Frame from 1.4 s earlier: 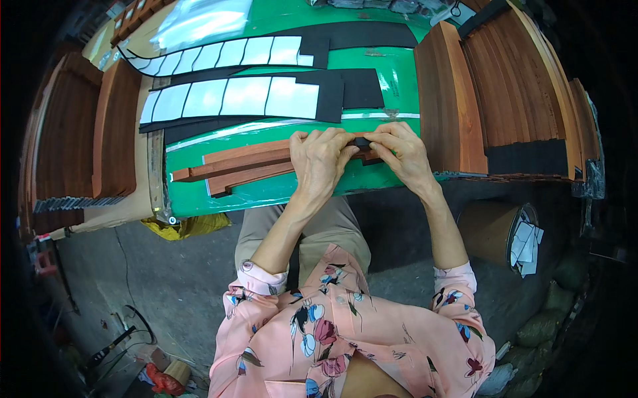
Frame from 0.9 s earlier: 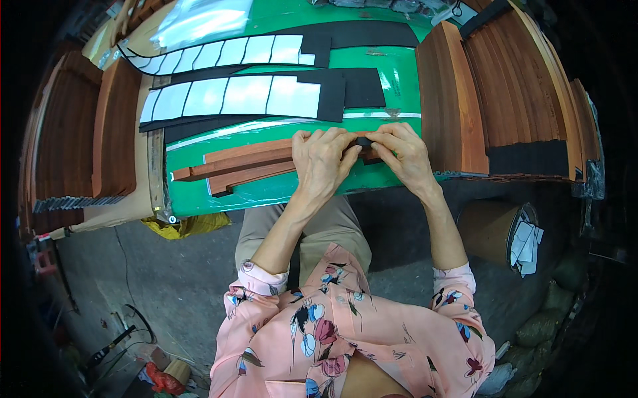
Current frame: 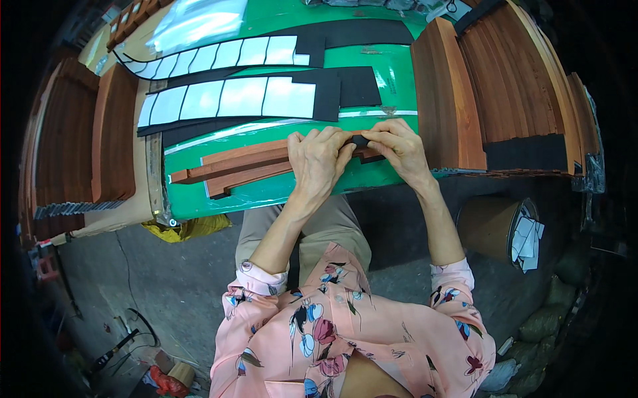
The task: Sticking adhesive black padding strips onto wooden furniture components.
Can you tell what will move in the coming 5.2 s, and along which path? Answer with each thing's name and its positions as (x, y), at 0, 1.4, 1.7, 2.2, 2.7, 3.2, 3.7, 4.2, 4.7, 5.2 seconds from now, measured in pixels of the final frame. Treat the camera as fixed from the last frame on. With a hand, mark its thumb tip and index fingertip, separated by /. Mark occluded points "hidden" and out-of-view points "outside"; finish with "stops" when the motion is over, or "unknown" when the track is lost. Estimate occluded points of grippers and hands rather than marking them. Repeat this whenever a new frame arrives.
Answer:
notched wooden board: (276, 157) (276, 158) (276, 158) (272, 158) (270, 156) (293, 158) (283, 160) (281, 157) stops
black adhesive pad: (359, 142) (366, 141) (365, 142) (364, 143) (359, 140) (397, 138) hidden hidden hidden (335, 135)
black adhesive pad: hidden hidden hidden hidden hidden hidden (293, 45) (305, 49) (292, 56) (191, 178)
left hand: (352, 147)/(349, 137) (351, 148)/(347, 138) (351, 149)/(350, 138) (349, 153)/(361, 137) (216, 199)/(201, 187) (203, 183)/(201, 171) (204, 186)/(207, 178) (205, 189)/(210, 179) (211, 185)/(212, 176) (218, 183)/(209, 169)
right hand: (372, 145)/(366, 132) (380, 142)/(380, 133) (379, 143)/(379, 134) (369, 132)/(370, 123) (377, 126)/(379, 114) (410, 126)/(402, 117) (320, 82)/(317, 79) (313, 59)/(317, 57) (303, 54)/(301, 59) (220, 178)/(213, 164)

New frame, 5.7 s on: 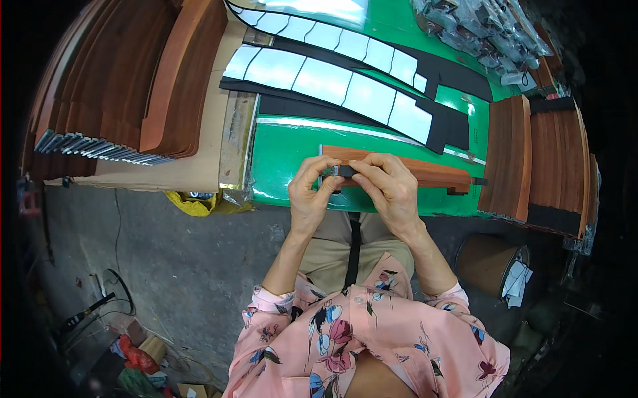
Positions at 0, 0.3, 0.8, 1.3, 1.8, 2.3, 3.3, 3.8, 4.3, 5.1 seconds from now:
notched wooden board: (418, 176) (417, 175) (417, 175) (419, 176) (422, 175) (407, 174) (397, 164) (405, 173) (405, 173) hidden
notched wooden board: (169, 62) (169, 62) (169, 62) (169, 62) (169, 62) (169, 62) (177, 43) (338, 53) (452, 130) (421, 173)
left hand: (341, 176)/(337, 162) (341, 176)/(337, 162) (340, 176)/(337, 162) (342, 176)/(337, 161) (334, 179)/(344, 164) (319, 164)/(313, 161) (171, 94)/(156, 74) (308, 144)/(278, 115) (390, 207)/(388, 169) (325, 167)/(323, 151)
right hand: (357, 178)/(356, 162) (359, 179)/(357, 162) (357, 180)/(354, 162) (361, 175)/(357, 159) (366, 183)/(358, 170) (480, 174)/(480, 173) (472, 186)/(475, 177) (415, 172)/(414, 149) (445, 186)/(439, 167) (431, 136)/(427, 124)

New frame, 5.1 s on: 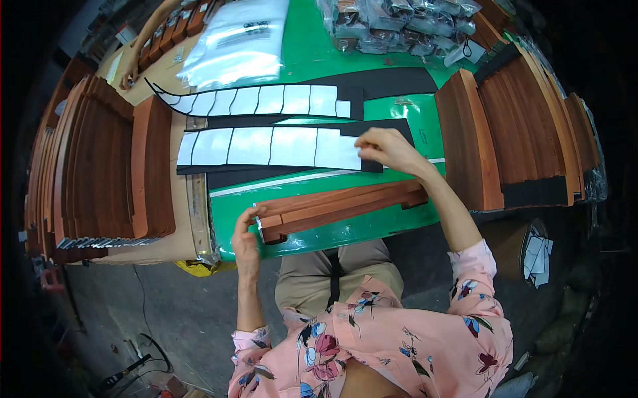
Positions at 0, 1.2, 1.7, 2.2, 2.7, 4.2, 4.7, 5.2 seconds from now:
notched wooden board: (344, 205) (349, 205) (349, 205) (349, 205) (352, 203) (330, 207) stops
black adhesive pad: (351, 156) (353, 137) (316, 259) (322, 251) (447, 167) (407, 193) stops
left hand: (261, 223)/(259, 210) (252, 169)/(256, 158) (309, 268)/(299, 254) (308, 273)/(294, 256) (315, 215)/(326, 199) (398, 199)/(398, 188) stops
right hand: (363, 160)/(357, 148) (355, 127)/(346, 131) (322, 267)/(315, 249) (338, 250)/(335, 238) (448, 168)/(442, 159) (416, 196)/(411, 186) stops

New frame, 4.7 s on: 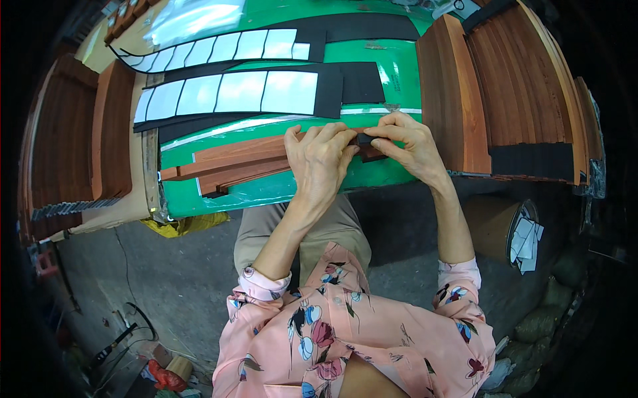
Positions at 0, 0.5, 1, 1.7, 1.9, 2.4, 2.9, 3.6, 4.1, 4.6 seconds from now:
black adhesive pad: (364, 139) (363, 139) (360, 140) (371, 140) stops
left hand: (354, 148)/(352, 134) (354, 147)/(354, 132) (355, 147)/(353, 133) (357, 145)/(357, 132) (356, 146)/(356, 133) (355, 147)/(355, 134) (355, 146)/(355, 133) (354, 147)/(356, 134) (355, 152)/(367, 139) (283, 182)/(284, 164)
right hand: (376, 144)/(369, 130) (376, 145)/(368, 130) (375, 145)/(368, 132) (388, 147)/(388, 132) (387, 144)/(389, 132) (387, 139)/(392, 128) (387, 142)/(390, 131) (387, 144)/(388, 133) (381, 138)/(382, 125) (396, 126)/(386, 114)

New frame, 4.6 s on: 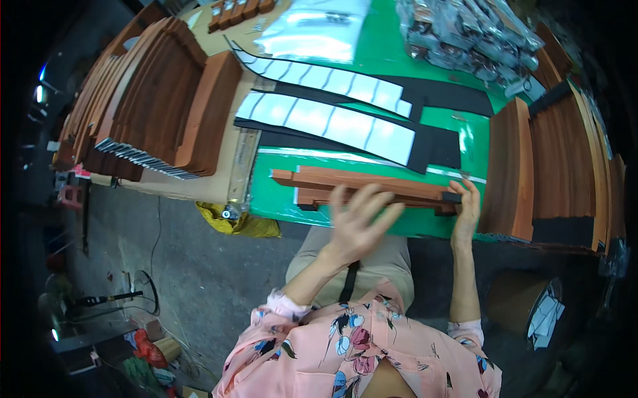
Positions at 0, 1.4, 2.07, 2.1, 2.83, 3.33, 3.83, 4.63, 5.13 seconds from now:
notched wooden board: (369, 189) (377, 187) (376, 181) (375, 181) (378, 187) (379, 188) (379, 186) (376, 186) (382, 186)
black adhesive pad: hidden (412, 101) (378, 126) (371, 136) (308, 178) (309, 180) (306, 178) (307, 181) (312, 197)
left hand: (381, 214)/(393, 199) (280, 190)/(296, 179) (293, 179)/(302, 172) (294, 179)/(303, 171) (310, 185)/(306, 172) (311, 187)/(307, 174) (311, 185)/(307, 173) (294, 184)/(297, 173) (296, 186)/(299, 176)
right hand: (470, 191)/(463, 180) (414, 109)/(416, 107) (382, 125)/(376, 125) (373, 135)/(367, 134) (315, 185)/(313, 171) (316, 186)/(313, 173) (315, 185)/(311, 172) (402, 175)/(401, 162) (475, 196)/(476, 189)

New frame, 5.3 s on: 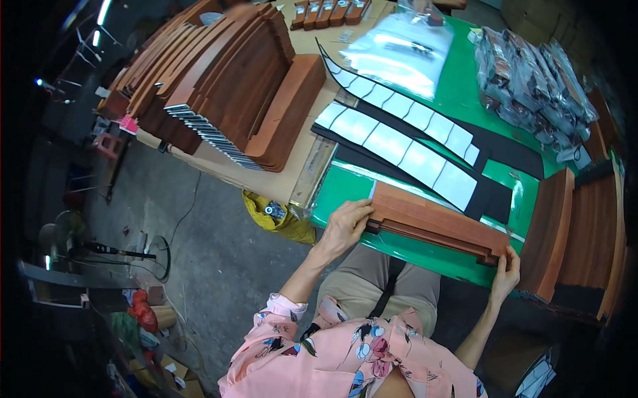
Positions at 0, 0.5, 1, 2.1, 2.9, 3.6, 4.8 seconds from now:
notched wooden board: (439, 219) (437, 218) (472, 236) (472, 236) hidden hidden hidden
notched wooden board: (279, 102) (281, 95) (437, 124) (443, 225) (442, 216) stops
black adhesive pad: hidden hidden hidden (476, 154) (469, 155) (472, 145) (415, 235)
left hand: (365, 217)/(371, 206) (278, 124)/(269, 112) (402, 196)/(394, 175) (380, 217)/(379, 200) (384, 150)/(387, 142) (414, 147)/(416, 135) (406, 245)/(403, 226)
right hand: (505, 255)/(508, 247) (507, 261)/(506, 255) (442, 209)/(449, 187) (466, 229)/(464, 211) (471, 150)/(472, 149) (472, 150)/(475, 147) (420, 245)/(423, 230)

